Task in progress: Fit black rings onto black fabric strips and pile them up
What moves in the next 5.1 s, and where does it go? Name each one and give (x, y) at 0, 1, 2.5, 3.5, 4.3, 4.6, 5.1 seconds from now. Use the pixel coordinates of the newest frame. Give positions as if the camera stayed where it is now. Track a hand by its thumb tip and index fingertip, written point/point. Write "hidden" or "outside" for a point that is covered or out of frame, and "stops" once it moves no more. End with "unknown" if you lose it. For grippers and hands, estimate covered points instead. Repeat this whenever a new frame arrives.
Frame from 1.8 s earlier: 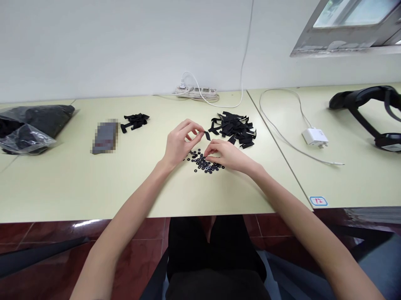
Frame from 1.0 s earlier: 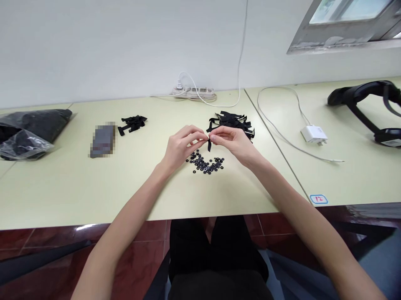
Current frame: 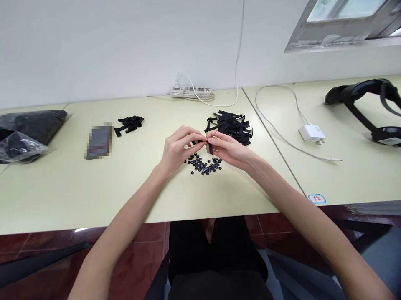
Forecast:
black fabric strip: (210, 147) (212, 147) (201, 133) (206, 131) (129, 116) hidden hidden
left hand: (205, 143)/(207, 142) (206, 145)/(210, 143) (207, 137)/(204, 144) (206, 135)/(203, 135) (130, 115)/(133, 118) (143, 117)/(139, 113) (183, 134)/(191, 131)
right hand: (208, 139)/(209, 141) (208, 140)/(209, 141) (207, 139)/(206, 142) (218, 123)/(217, 130) (225, 132)/(220, 133) (224, 136)/(220, 134) (225, 132)/(221, 131)

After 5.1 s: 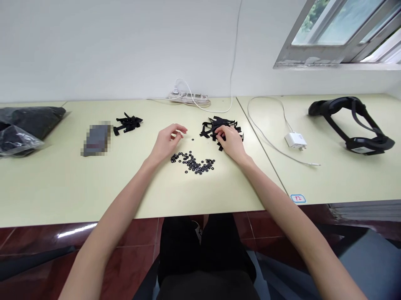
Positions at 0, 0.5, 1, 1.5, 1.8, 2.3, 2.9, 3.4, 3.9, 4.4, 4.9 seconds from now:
black fabric strip: hidden hidden (222, 142) (202, 146) (194, 139) (179, 128) (187, 130) (190, 129) (189, 129) (191, 132) (198, 133)
small black ring: hidden hidden hidden hidden hidden hidden hidden hidden (191, 153) (199, 137) (198, 138)
left hand: (179, 136)/(187, 133) (183, 137)/(191, 138) (185, 138)/(193, 138) (202, 142)/(201, 132) (195, 137)/(193, 133) (179, 128)/(181, 125) (191, 135)/(191, 129) (193, 138)/(194, 129) (193, 137)/(193, 129) (196, 140)/(196, 130) (201, 145)/(203, 132)
right hand: (219, 136)/(215, 135) (217, 136)/(213, 136) (220, 125)/(220, 131) (201, 139)/(201, 142) (202, 139)/(199, 141) (197, 146)/(191, 145) (190, 154)/(189, 158) (189, 157)/(189, 160) (193, 152)/(191, 155) (198, 139)/(199, 136) (199, 141)/(200, 139)

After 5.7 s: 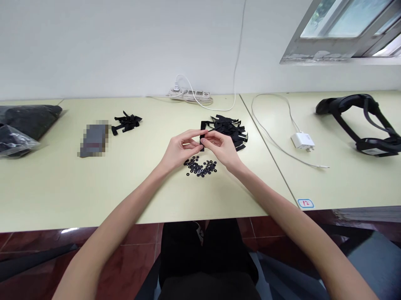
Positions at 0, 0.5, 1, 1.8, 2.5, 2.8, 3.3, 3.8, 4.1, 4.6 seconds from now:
left hand: (205, 146)/(209, 133) (204, 147)/(209, 133) (205, 147)/(210, 134) (204, 146)/(209, 131) (204, 146)/(208, 130) (204, 146)/(207, 130) (205, 147)/(210, 132) (205, 143)/(204, 133) (203, 141)/(201, 140) (197, 134)/(194, 135)

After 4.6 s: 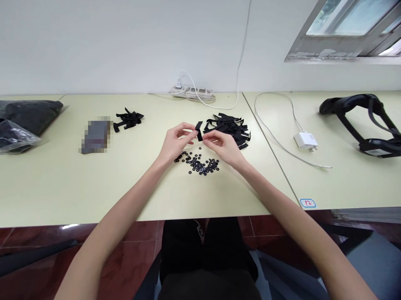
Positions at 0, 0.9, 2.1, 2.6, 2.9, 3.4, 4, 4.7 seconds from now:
black fabric strip: (199, 131) (194, 127) (196, 127) (197, 130) (202, 136) (205, 140) (205, 143) (208, 141)
small black ring: hidden hidden hidden (199, 152) (208, 136) (206, 140) hidden hidden
left hand: (200, 132)/(197, 133) (195, 127)/(191, 128) (196, 129)/(193, 130) (197, 130)/(196, 131) (203, 138)/(202, 139) (208, 142)/(206, 143) (209, 142)/(207, 142) (209, 140)/(207, 138)
right hand: (203, 142)/(201, 142) (197, 156)/(198, 159) (200, 158)/(198, 162) (200, 151)/(200, 157) (208, 135)/(209, 137) (204, 141)/(208, 143) (204, 139)/(205, 139) (209, 136)/(208, 136)

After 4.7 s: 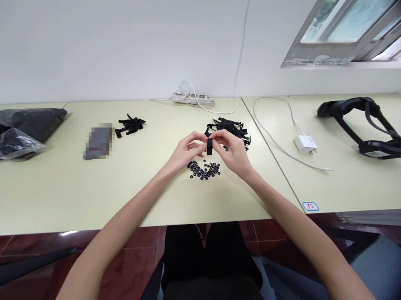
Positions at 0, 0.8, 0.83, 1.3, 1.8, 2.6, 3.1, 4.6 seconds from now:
black fabric strip: (209, 146) (200, 140) (200, 140) (204, 136) (198, 134) (180, 125) (138, 121) hidden
left hand: (211, 145)/(209, 143) (207, 138)/(205, 143) (207, 138)/(205, 144) (208, 140)/(208, 150) (201, 134)/(202, 145) (186, 124)/(188, 133) (144, 118)/(147, 126) (204, 144)/(207, 142)
right hand: (210, 141)/(210, 141) (207, 147)/(205, 144) (207, 146)/(205, 145) (208, 142)/(213, 145) (210, 140)/(210, 147) (209, 143)/(208, 149) (206, 153)/(205, 158) (218, 134)/(217, 134)

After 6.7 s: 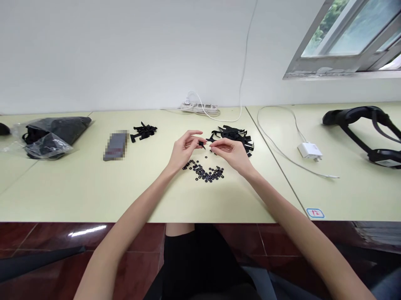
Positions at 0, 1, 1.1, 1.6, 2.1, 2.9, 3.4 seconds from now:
black fabric strip: (202, 143) (202, 143) (202, 142) (208, 141) (212, 140) (213, 143) (210, 144)
left hand: (201, 138)/(204, 134) (203, 144)/(199, 137) (204, 144)/(201, 138) (211, 149)/(213, 142) (214, 151)/(217, 140) (211, 148)/(210, 148) (207, 148)/(206, 149)

